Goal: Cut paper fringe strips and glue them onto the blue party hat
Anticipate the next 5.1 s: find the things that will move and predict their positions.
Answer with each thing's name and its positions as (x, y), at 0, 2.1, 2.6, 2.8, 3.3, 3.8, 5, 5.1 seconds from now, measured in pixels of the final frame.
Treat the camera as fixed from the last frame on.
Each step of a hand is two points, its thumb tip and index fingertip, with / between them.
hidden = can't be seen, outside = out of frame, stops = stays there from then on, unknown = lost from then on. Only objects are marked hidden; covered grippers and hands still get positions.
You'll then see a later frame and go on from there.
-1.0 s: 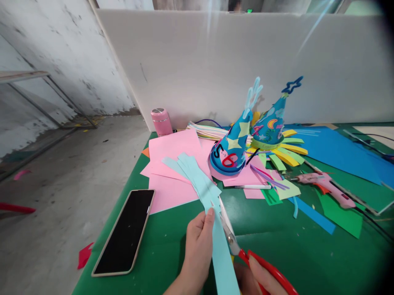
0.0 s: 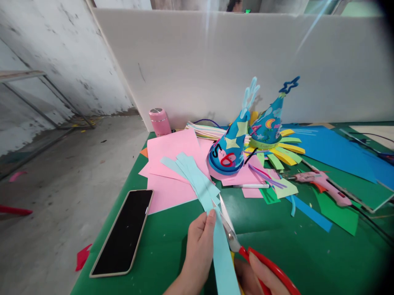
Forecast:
red and yellow scissors: (235, 245) (271, 227) (271, 227) (271, 227) (268, 222) (269, 225) hidden hidden
pile of light blue paper strips: (194, 176) (196, 185) stops
left hand: (215, 212)/(217, 233) (206, 193)/(208, 184) (215, 196)/(217, 188) (214, 195)/(215, 189) (213, 195)/(214, 191) (213, 195)/(214, 190) (224, 203)/(220, 191) (223, 202)/(219, 191)
right hand: (258, 250)/(232, 252) (224, 194)/(220, 182) unknown

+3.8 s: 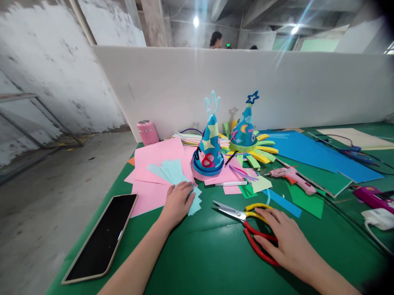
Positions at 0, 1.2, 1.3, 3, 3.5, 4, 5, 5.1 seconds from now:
red and yellow scissors: (244, 216) hidden hidden (289, 228) stops
pile of light blue paper strips: (179, 179) (179, 179) (179, 179) (179, 179) (179, 179) (179, 179) (165, 180) (164, 180)
blue party hat with numbers: (209, 151) (208, 150) (208, 150) hidden hidden hidden (222, 184) (224, 187)
white pen: (234, 184) (234, 184) (234, 184) (234, 184) (234, 183) (235, 174) hidden hidden
left hand: (194, 194)/(195, 191) (203, 200)/(201, 190) (202, 199)/(200, 190) (196, 193)/(197, 184) (217, 183)/(221, 181) (223, 177)/(223, 171) (181, 197)/(187, 191) (183, 191)/(187, 185)
right hand: (260, 234)/(255, 211) (200, 147)/(212, 127) (202, 144)/(211, 128) unknown

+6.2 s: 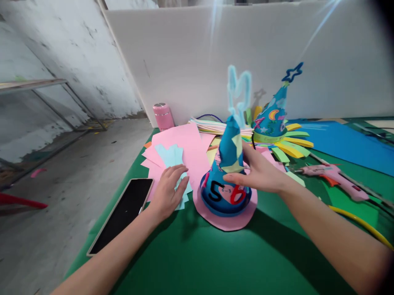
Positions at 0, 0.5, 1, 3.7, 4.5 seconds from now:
pile of light blue paper strips: (175, 167) (174, 176) stops
light blue paper strip: hidden hidden hidden (173, 168) (226, 293)
blue party hat with numbers: (228, 174) (220, 168) (230, 170) (233, 163) (233, 163)
left hand: (186, 180)/(190, 172) (227, 189)/(202, 151) (231, 194)/(211, 158) (172, 178)/(164, 186) unknown
right hand: (226, 179)/(222, 141) (248, 151)/(245, 130) (236, 163)/(234, 159) unknown

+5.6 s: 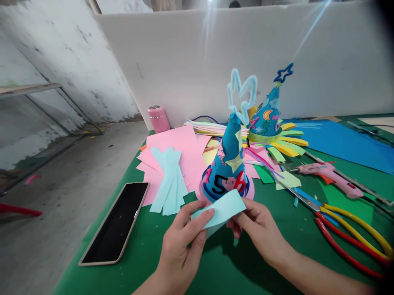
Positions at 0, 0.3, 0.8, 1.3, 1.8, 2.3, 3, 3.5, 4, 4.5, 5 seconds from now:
light blue paper strip: (219, 211) (219, 217) (231, 253) (220, 238) (213, 229) (220, 244) (221, 243) (224, 236) (200, 247) (200, 244) (209, 246)
left hand: (198, 228)/(216, 214) (199, 225)/(212, 220) (218, 237)/(224, 222) (216, 220)/(223, 232) (215, 218)/(220, 230) (224, 223)/(230, 231) (221, 219)/(229, 229) (222, 227)/(233, 230) (202, 208)/(217, 215) (201, 208)/(212, 211) (211, 215)/(214, 204)
right hand: (231, 209)/(228, 217) (231, 224)/(225, 219) (226, 245)/(236, 252) (222, 226)/(218, 240) (225, 223)/(224, 217) (225, 218)/(225, 223) (226, 215)/(227, 222) (230, 212)/(229, 211) (237, 293)/(228, 284) (226, 253)/(218, 245) (224, 250)/(213, 248)

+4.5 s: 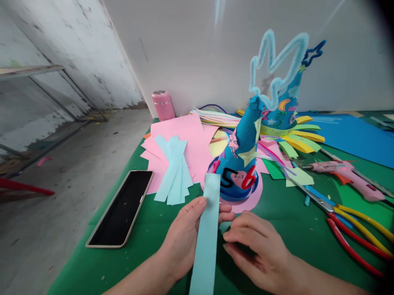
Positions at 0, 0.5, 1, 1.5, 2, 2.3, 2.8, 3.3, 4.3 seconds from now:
light blue paper strip: (207, 238) (216, 241) (238, 224) (235, 251) (219, 240) (224, 268) (225, 205) (230, 241) (231, 240)
left hand: (208, 201)/(220, 205) (218, 209)/(222, 198) (234, 235)/(233, 245) (228, 228)/(221, 243) (224, 216)/(232, 229) (234, 253)/(232, 279) (218, 208)/(224, 211) (233, 223)/(229, 244) (234, 224)/(222, 243)
right hand: (233, 248)/(226, 240) (231, 245)/(221, 243) (244, 215)/(240, 216) (248, 220)/(239, 217) (247, 230)/(231, 224) (237, 258)/(227, 239) (240, 205)/(240, 213) (234, 220)/(237, 222) (236, 215)/(245, 229)

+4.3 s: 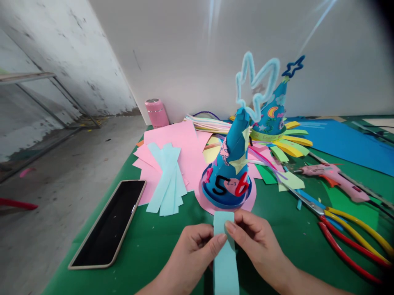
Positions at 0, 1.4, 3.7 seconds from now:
light blue paper strip: (225, 252) (232, 264) (222, 267)
pink hot glue gun: (333, 176) (333, 176) (271, 239)
left hand: (227, 235)/(216, 256) (233, 243)/(222, 259) (219, 239)/(225, 245)
right hand: (229, 225)/(239, 240) (356, 180)/(362, 174) (284, 267)/(270, 233)

